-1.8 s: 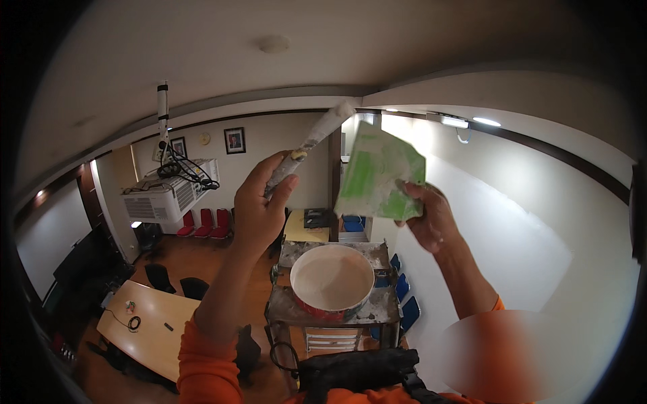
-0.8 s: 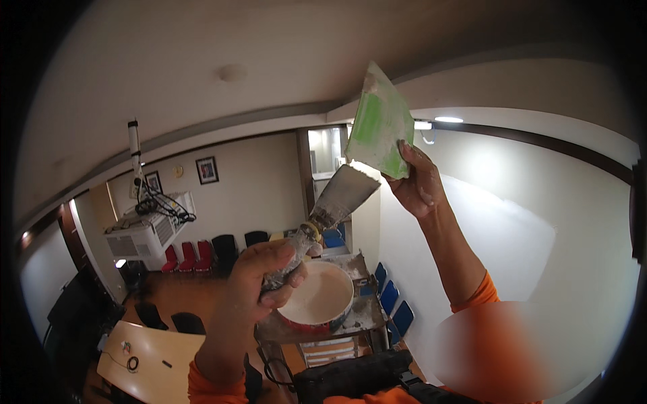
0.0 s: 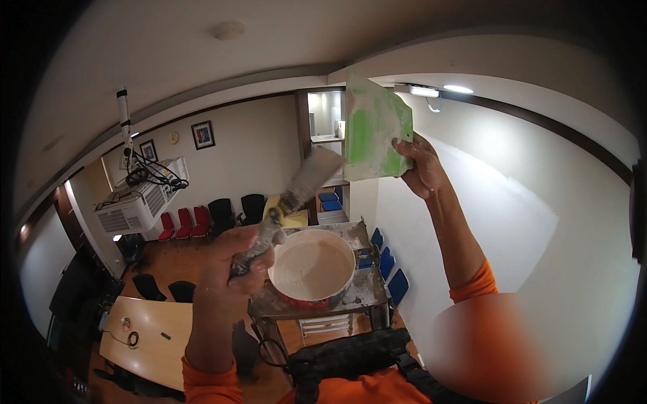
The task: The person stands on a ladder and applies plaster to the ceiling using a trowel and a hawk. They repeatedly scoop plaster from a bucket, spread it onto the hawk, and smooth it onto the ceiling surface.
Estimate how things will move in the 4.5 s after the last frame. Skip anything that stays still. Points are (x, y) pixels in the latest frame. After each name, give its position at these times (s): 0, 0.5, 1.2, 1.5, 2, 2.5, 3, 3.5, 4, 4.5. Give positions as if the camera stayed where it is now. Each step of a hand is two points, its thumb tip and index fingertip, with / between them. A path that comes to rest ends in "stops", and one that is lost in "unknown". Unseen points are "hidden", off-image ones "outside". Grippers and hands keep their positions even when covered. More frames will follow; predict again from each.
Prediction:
metal putty knife: (284, 205) (310, 194) (384, 231) (345, 213) (372, 212) (309, 200) (308, 192) (327, 197) (306, 198) (278, 169)
green plastic plaster spreader: (375, 131) (433, 117) (413, 147) (436, 137) (417, 154) (400, 127) (412, 133) (394, 143) (385, 172) (363, 197)
left hand: (248, 229)/(273, 239) (281, 222)/(300, 231) (350, 256)/(364, 259) (321, 240)/(333, 247) (344, 230)/(356, 238) (288, 225)/(300, 229) (294, 218)/(303, 226) (310, 222)/(319, 230) (284, 223)/(298, 232) (270, 198)/(263, 175)
right hand: (398, 139)/(386, 132) (434, 140)/(426, 136) (414, 142)/(408, 159) (426, 148)/(418, 163) (411, 155)/(390, 159) (418, 146)/(407, 142) (415, 165)/(407, 160) (390, 181)/(384, 171) (389, 186)/(382, 174) (392, 197)/(375, 200)

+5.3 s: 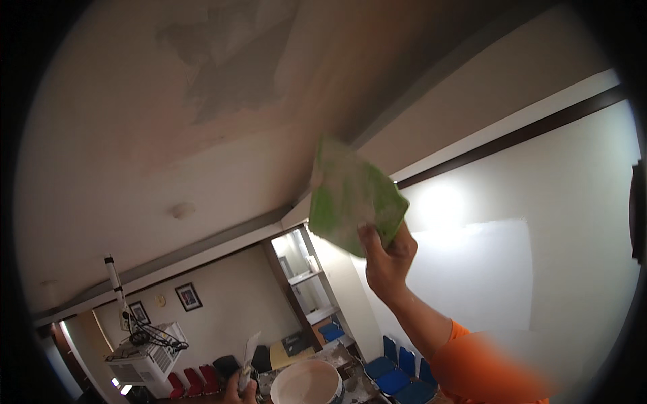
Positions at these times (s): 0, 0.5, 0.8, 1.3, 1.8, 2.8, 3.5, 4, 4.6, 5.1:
metal putty knife: (248, 365) (252, 382) (248, 383) (249, 379) (247, 380) (246, 368) (241, 366) hidden hidden hidden
green plastic plaster spreader: (352, 197) (335, 104) (302, 82) (307, 85) (296, 116) (327, 68) (326, 75) (330, 74) outside outside
left hand: (250, 380)/(242, 369) (258, 398)/(251, 388) (257, 398)/(250, 388) stops
right hand: (365, 224)/(370, 209) (329, 116)/(342, 87) (298, 115)/(309, 86) (308, 118)/(309, 89) (314, 133)/(309, 104) (332, 103)/(331, 74) (345, 92)/(345, 58) (348, 94)/(342, 71) outside (431, 9)/outside

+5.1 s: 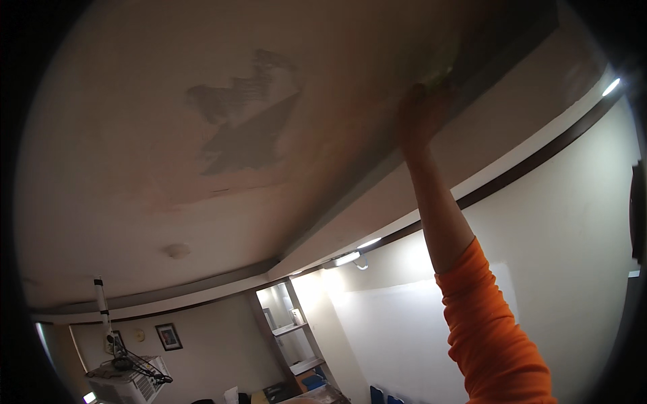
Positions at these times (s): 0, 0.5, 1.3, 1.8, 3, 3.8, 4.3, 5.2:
metal putty knife: hidden (231, 402) (236, 397) outside (248, 370) (237, 361) (215, 377) outside
green plastic plaster spreader: (433, 63) (179, 82) (440, 68) (288, 100) (292, 290) (294, 321) (278, 320) (176, 208)
right hand: (411, 86)/(423, 70) (206, 125)/(213, 71) (399, 87)/(415, 71) (310, 128)/(321, 90) (303, 315)/(299, 310) (311, 326)/(307, 322) (302, 323)/(294, 322) (164, 233)/(184, 214)

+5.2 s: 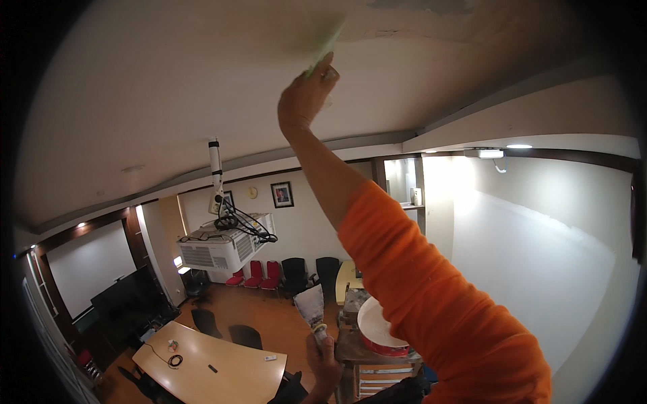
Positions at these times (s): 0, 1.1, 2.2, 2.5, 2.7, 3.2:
green plastic plaster spreader: (323, 48) (324, 49) (235, 23) outside (240, 8) (454, 78)
right hand: (305, 75)/(335, 55) (299, 86)/(337, 40) (252, 69)/(256, 17) outside (261, 46)/(258, 7) (437, 75)/(467, 69)

